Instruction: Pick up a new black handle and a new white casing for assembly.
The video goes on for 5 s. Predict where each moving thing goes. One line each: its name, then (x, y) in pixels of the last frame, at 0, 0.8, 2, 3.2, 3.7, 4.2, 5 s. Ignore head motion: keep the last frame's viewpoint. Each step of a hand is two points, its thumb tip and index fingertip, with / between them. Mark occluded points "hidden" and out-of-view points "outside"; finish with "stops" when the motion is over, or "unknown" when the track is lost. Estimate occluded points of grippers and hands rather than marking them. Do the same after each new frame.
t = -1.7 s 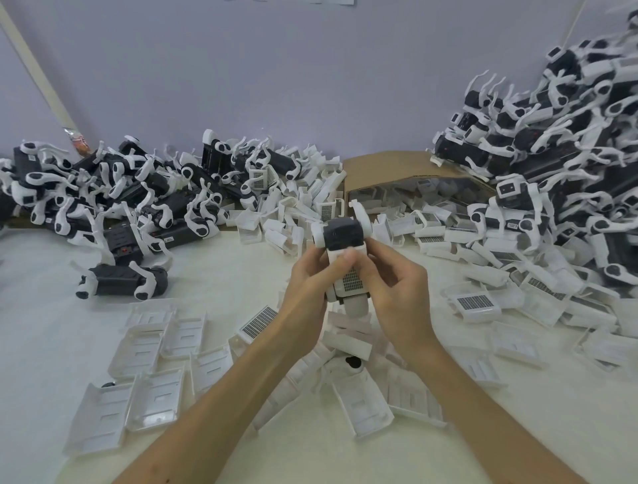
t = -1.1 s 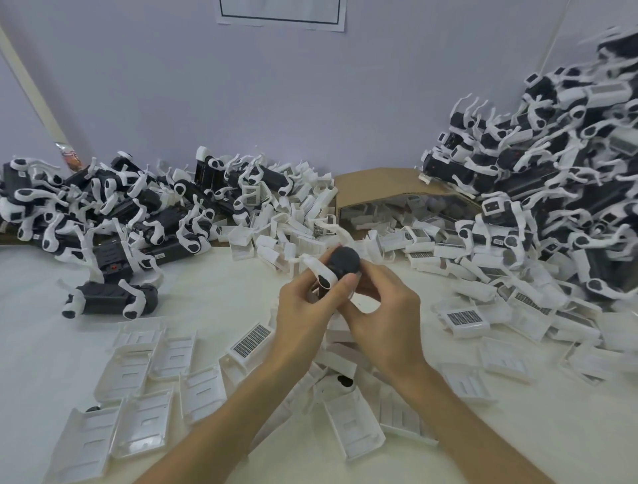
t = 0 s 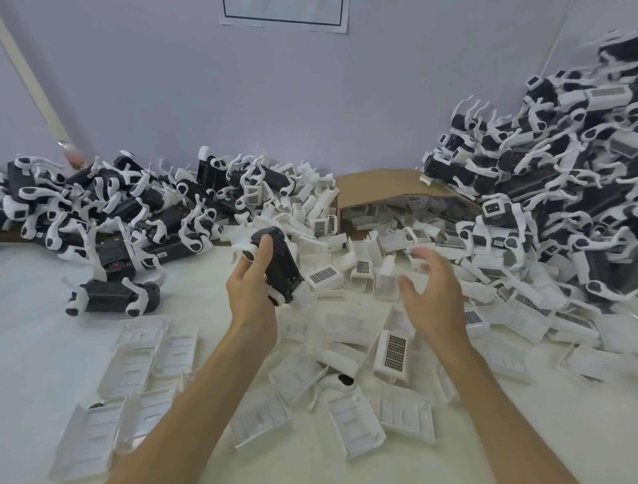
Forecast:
black handle with white legs: (280, 265) (301, 268) (335, 297) (346, 283) (350, 288) (350, 289) (335, 282)
white casing with grid: hidden (371, 281) (341, 278) (346, 285) (348, 300) (349, 302) (334, 278)
left hand: (269, 236)/(277, 247) (280, 240)/(302, 245) (327, 265)/(349, 277) (343, 276)/(354, 260) (348, 272)/(360, 269) (347, 275)/(358, 261) (337, 268)/(339, 261)
right hand: (398, 274)/(406, 248) (383, 298)/(355, 262) (362, 285)/(344, 266) (347, 283)/(340, 262) (357, 272)/(342, 260) (354, 272)/(342, 285) (349, 273)/(335, 265)

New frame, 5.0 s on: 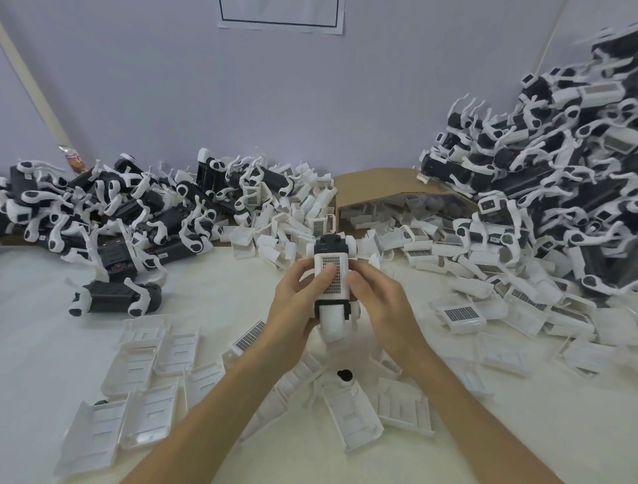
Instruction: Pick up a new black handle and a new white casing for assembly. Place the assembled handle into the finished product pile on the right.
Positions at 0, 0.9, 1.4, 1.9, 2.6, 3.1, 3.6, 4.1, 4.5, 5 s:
black handle with white legs: (333, 279) (336, 291) (329, 274) (330, 279) (597, 16) hidden hidden hidden hidden hidden
white casing with grid: (332, 275) (338, 287) (323, 268) (328, 270) (596, 9) hidden hidden hidden hidden hidden
white casing with grid: (249, 338) (249, 338) (249, 338) (249, 338) (249, 338) (249, 338) (249, 338) (277, 264) hidden hidden
white casing shell: (405, 407) (405, 407) (405, 407) (405, 407) (405, 407) (405, 407) (435, 416) hidden hidden hidden
white casing shell: (92, 436) (92, 436) (92, 436) (92, 436) (92, 436) (92, 436) (299, 419) hidden hidden hidden
white casing shell: (149, 415) (149, 415) (149, 415) (149, 415) (149, 415) (149, 415) (342, 426) hidden hidden hidden
left hand: (335, 265)/(337, 258) (297, 245)/(326, 271) (300, 250)/(310, 259) (271, 244)/(301, 260) (262, 248)/(289, 249) unknown
right hand: (347, 271)/(333, 262) (371, 283)/(353, 264) (353, 289)/(358, 261) (358, 290)/(344, 271) (541, 37)/(529, 45) (558, 397)/(574, 326) (444, 418)/(468, 315) (351, 309)/(376, 272) (387, 258)/(396, 252) (376, 294)/(383, 271)

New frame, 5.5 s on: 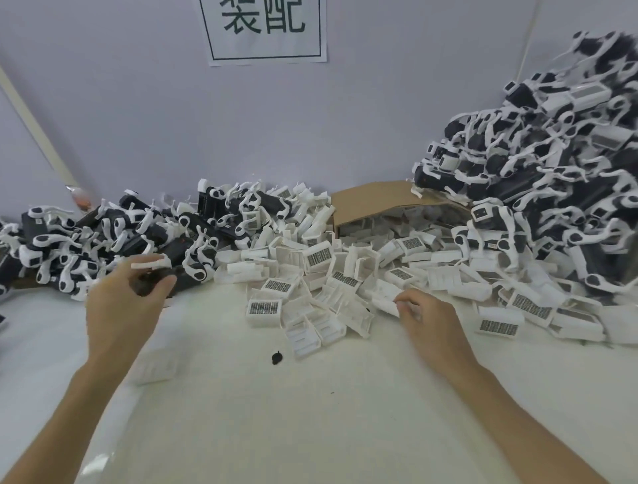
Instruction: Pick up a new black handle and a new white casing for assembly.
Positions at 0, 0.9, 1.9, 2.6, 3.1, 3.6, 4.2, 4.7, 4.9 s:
black handle with white legs: (150, 279) (300, 310) (325, 328) (320, 325) (327, 330) (329, 333) (329, 335) (335, 328) (343, 323)
white casing with grid: (391, 298) (407, 367) (387, 327) (373, 325) (358, 311) (349, 319) (340, 328) (345, 319) (348, 317)
left hand: (171, 277)/(167, 260) (273, 290)/(287, 290) (312, 304)/(308, 323) (317, 324)/(313, 301) (324, 332)/(320, 307) (327, 335)/(321, 313) (330, 331)/(326, 308) (340, 337)/(337, 311) (336, 331)/(337, 318)
right hand: (400, 304)/(394, 306) (375, 331)/(374, 326) (386, 312)/(370, 303) (379, 301)/(362, 327) (366, 326)/(355, 327) (356, 322)/(355, 324) (345, 330)/(346, 338) (352, 317)/(335, 327) (355, 315)/(338, 311)

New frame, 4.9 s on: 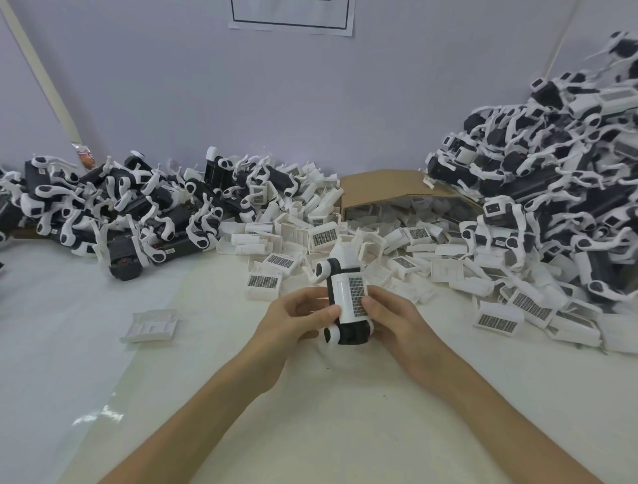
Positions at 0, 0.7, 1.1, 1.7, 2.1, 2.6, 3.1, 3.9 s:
black handle with white legs: (348, 299) (341, 307) (349, 325) outside hidden hidden hidden hidden
black handle with white legs: (178, 248) (178, 248) (178, 248) (178, 248) (178, 248) (178, 248) (182, 239) (373, 271)
white casing with grid: (351, 296) (342, 309) (347, 324) outside hidden hidden hidden hidden
white casing with grid: hidden hidden hidden hidden hidden (398, 284) (408, 276) (410, 278)
left hand: (338, 308)/(339, 296) (343, 309)/(346, 291) (325, 281)/(341, 305) (277, 268)/(307, 297) (288, 283)/(308, 298) (254, 261)/(239, 236) (200, 244)/(192, 245) (346, 259)/(359, 262)
right hand: (359, 295)/(340, 290) (358, 305)/(357, 289) (377, 298)/(358, 276) (517, 87)/(510, 87) (381, 296)/(388, 270) (390, 284)/(394, 266) (418, 259)/(390, 268) (395, 273)/(393, 267)

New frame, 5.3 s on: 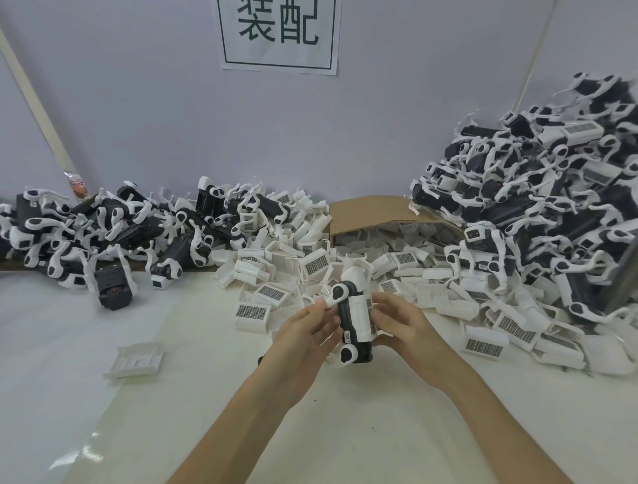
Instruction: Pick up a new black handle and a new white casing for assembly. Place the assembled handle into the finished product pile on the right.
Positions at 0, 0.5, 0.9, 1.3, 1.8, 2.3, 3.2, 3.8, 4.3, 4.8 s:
black handle with white legs: (354, 319) (352, 324) (353, 320) (348, 320) (348, 319) (347, 322) (360, 347) (504, 71) hidden hidden
white casing with grid: (362, 317) (355, 327) (355, 319) (350, 320) (349, 316) (348, 320) (360, 337) (499, 67) hidden hidden
left hand: (326, 298)/(341, 302) (320, 300)/(336, 298) (353, 322)/(326, 289) (346, 325)/(333, 287) (343, 320)/(335, 285) (348, 318)/(336, 289) (353, 306)/(364, 312) (305, 293)/(334, 310) (315, 302)/(337, 318) (313, 307)/(335, 318)
right hand: (369, 311)/(358, 300) (356, 319)/(342, 308) (360, 312)/(344, 306) (356, 316)/(342, 308) (350, 323)/(342, 310) (347, 321)/(342, 312) (377, 305)/(354, 303) (525, 98)/(514, 103) (398, 286)/(400, 266) (382, 316)/(376, 305)

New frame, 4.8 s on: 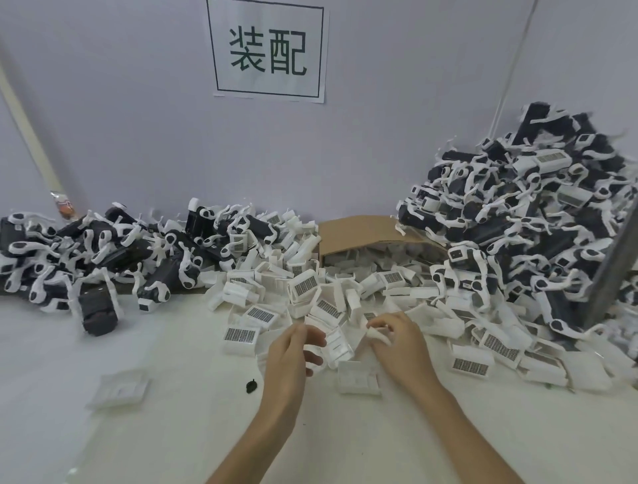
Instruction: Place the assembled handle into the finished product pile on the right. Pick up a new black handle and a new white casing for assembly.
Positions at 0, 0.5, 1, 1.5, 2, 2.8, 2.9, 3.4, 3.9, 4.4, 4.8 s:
black handle with white legs: (98, 310) (98, 310) (98, 310) (94, 299) (175, 275) (319, 315) (326, 323) (337, 326) (340, 332) (346, 322) (343, 327)
white casing with grid: (379, 334) (391, 324) (387, 324) (386, 323) (387, 321) (357, 331) (356, 331) (350, 329) (350, 330) (354, 313) (347, 326)
left hand: (302, 330)/(324, 341) (299, 329)/(321, 340) (232, 276)/(226, 255) (125, 302)/(106, 302) (134, 273)/(154, 279) (306, 318)/(303, 327) (314, 325)/(296, 342) (324, 337)/(295, 353) (329, 335)/(328, 314) (332, 325)/(348, 324) (346, 338)/(344, 316)
right hand: (371, 337)/(365, 325) (394, 312)/(384, 305) (368, 312)/(372, 304) (374, 305)/(372, 308) (391, 295)/(369, 307) (356, 321)/(342, 321) (354, 322)/(340, 322) (350, 325)/(340, 316) (351, 322)/(348, 315) (361, 308)/(334, 316) (351, 314)/(329, 316)

